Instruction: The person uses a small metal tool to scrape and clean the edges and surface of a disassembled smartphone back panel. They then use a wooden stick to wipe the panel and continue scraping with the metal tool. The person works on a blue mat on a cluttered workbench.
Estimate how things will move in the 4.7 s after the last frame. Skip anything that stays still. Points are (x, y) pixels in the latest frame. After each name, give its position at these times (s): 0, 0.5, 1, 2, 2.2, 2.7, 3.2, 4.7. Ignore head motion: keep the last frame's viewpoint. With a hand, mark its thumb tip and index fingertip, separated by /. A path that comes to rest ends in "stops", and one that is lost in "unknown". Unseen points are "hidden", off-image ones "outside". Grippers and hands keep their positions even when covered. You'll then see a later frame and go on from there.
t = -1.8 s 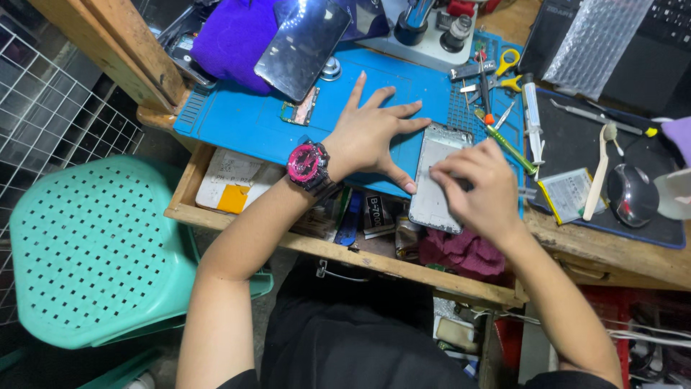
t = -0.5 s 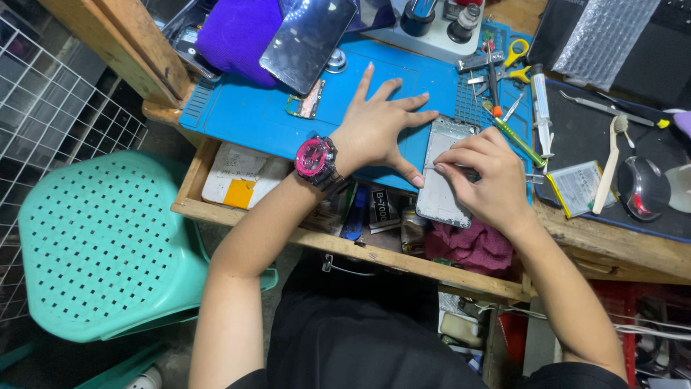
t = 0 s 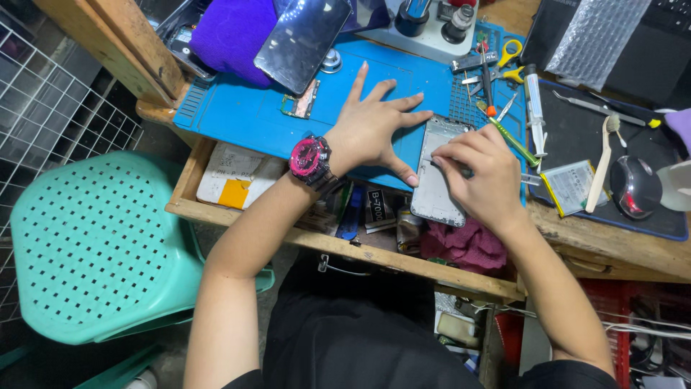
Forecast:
right hand: (436, 161)/(438, 157) (436, 167)/(437, 162) (435, 165)/(437, 161) (438, 157)/(432, 140) (438, 155)/(432, 138) (437, 158)/(431, 145) (438, 163)/(431, 149) (449, 163)/(442, 155)

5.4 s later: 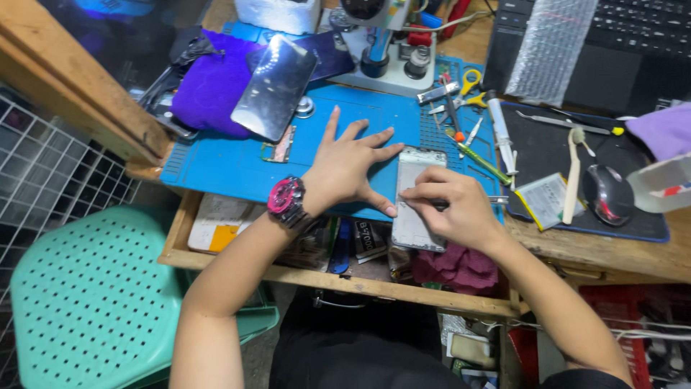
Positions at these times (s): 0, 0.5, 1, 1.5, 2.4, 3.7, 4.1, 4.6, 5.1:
thin metal scraping knife: (451, 199) (449, 199) (449, 199) (454, 200) (441, 201) (450, 204) (458, 176) (451, 173) (449, 181)
left hand: (389, 224)/(401, 146) (387, 223)/(398, 144) (389, 221)/(398, 144) (389, 223)/(401, 146) (383, 221)/(394, 142) (394, 218)/(395, 146) (415, 243)/(383, 188) (408, 234)/(389, 191) (406, 234)/(392, 192)
right hand: (412, 202)/(404, 194) (409, 202)/(401, 194) (409, 202)/(402, 192) (412, 202)/(405, 195) (402, 205)/(395, 197) (412, 200)/(408, 191) (412, 173)/(413, 167) (407, 166)/(409, 161) (402, 181)/(401, 175)

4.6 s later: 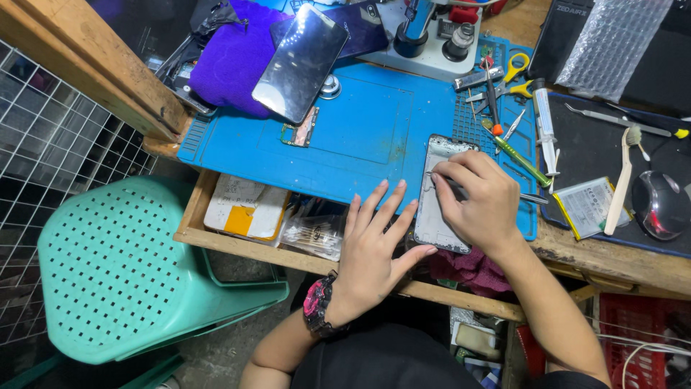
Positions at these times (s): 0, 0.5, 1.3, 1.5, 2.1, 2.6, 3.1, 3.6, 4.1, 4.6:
gray smartphone back panel: (446, 194) (445, 194) (453, 194) (453, 194) (460, 193) stops
thin metal scraping knife: (486, 188) (483, 199) (521, 202) (506, 205) (523, 223) (584, 225) (588, 245) (565, 244) (561, 241) (531, 222)
left hand: (431, 251)/(414, 202) (428, 251)/(416, 205) (436, 258)/(425, 212) (435, 263)/(409, 206) (448, 262)/(420, 193) (443, 219)/(441, 208) (460, 215)/(461, 206) (483, 233)/(479, 223) (446, 255)/(454, 217) (475, 276)/(449, 184)
right hand: (436, 175)/(439, 170) (429, 193)/(429, 187) (474, 183)/(477, 174) (464, 194)/(463, 185) (485, 215)/(480, 203) (560, 209)/(559, 204) (554, 220)/(557, 215) (525, 232)/(509, 217) (523, 224)/(537, 197) (486, 206)/(486, 199)

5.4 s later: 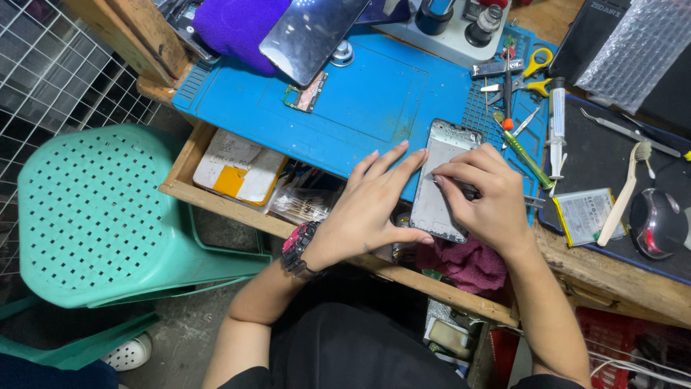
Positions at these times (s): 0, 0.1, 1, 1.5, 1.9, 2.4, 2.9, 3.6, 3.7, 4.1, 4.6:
thin metal scraping knife: (485, 190) (483, 189) (487, 193) (486, 192) (486, 193) (483, 196) (483, 209) (482, 206) stops
left hand: (432, 246)/(422, 151) (431, 246)/(421, 152) (433, 248)/(423, 158) (436, 243)/(425, 153) (437, 242)/(427, 153) (434, 247)/(425, 158) (427, 249)/(426, 164) (421, 245)/(424, 161) (422, 244)/(425, 159) (418, 245)/(423, 160) (411, 244)/(418, 158)
right hand: (438, 177)/(437, 170) (438, 177)/(437, 169) (439, 182)/(438, 173) (440, 180)/(438, 169) (437, 184)/(433, 173) (436, 186)/(435, 173) (435, 195)/(435, 181) (434, 194)/(433, 182) (435, 193)/(434, 181) (430, 197)/(429, 183) (430, 195)/(428, 182)

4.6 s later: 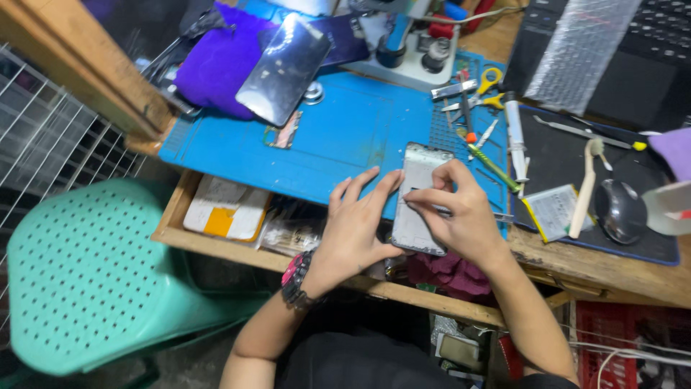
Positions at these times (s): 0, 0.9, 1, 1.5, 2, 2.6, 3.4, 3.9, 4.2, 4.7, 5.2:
gray smartphone back panel: (422, 199) (386, 162) (384, 161) (387, 153) (398, 149) (404, 147) (392, 150) (390, 149) (385, 150) stops
thin metal scraping knife: (458, 209) (639, 61) (610, 81) (472, 174) (461, 149) (467, 143) (459, 139) (454, 175) (452, 158) (448, 184) (447, 181)
left hand: (403, 255)/(397, 175) (360, 212)/(352, 168) (371, 209)/(353, 156) (379, 213)/(375, 177) (383, 215)/(386, 191) (387, 188)/(391, 177) (381, 183)/(376, 180) (378, 183)/(375, 180) (373, 189)/(371, 181) stops
right hand: (413, 207)/(409, 195) (646, 19)/outside outside (441, 167)/(440, 156) (421, 139)/(420, 133) (422, 139)/(420, 128) (417, 134)/(416, 129) (407, 172)/(405, 166) (408, 152)/(406, 146) (405, 178)/(405, 172) (400, 173)/(398, 164)

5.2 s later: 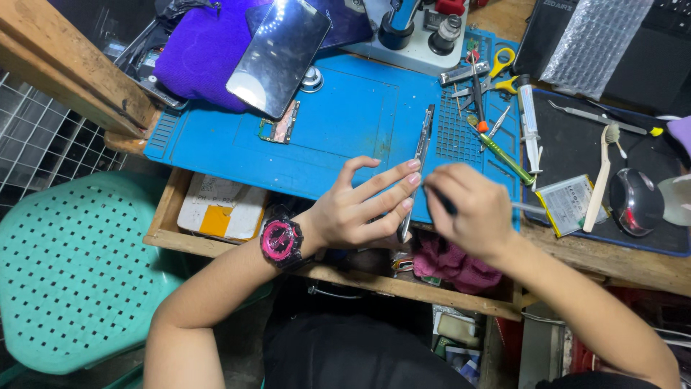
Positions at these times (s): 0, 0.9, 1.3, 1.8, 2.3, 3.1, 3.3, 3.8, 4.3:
thin metal scraping knife: (483, 200) (487, 162) (488, 161) (490, 197) (488, 147) (487, 164) (489, 157) (488, 164) (485, 204)
left hand: (404, 210)/(400, 208) (401, 216)/(398, 208) (402, 226)/(399, 211) (407, 221)/(403, 207) (402, 215)/(403, 203) (405, 220)/(404, 207) (409, 225)/(407, 206) (408, 220)/(412, 209) (406, 226)/(408, 212)
right hand: (429, 189)/(427, 180) (436, 152)/(437, 149) (434, 150)/(433, 146) (440, 182)/(441, 179) (439, 137)/(439, 133) (436, 151)/(435, 147) (438, 143)/(439, 139) (438, 153)/(438, 145) (430, 194)/(428, 183)

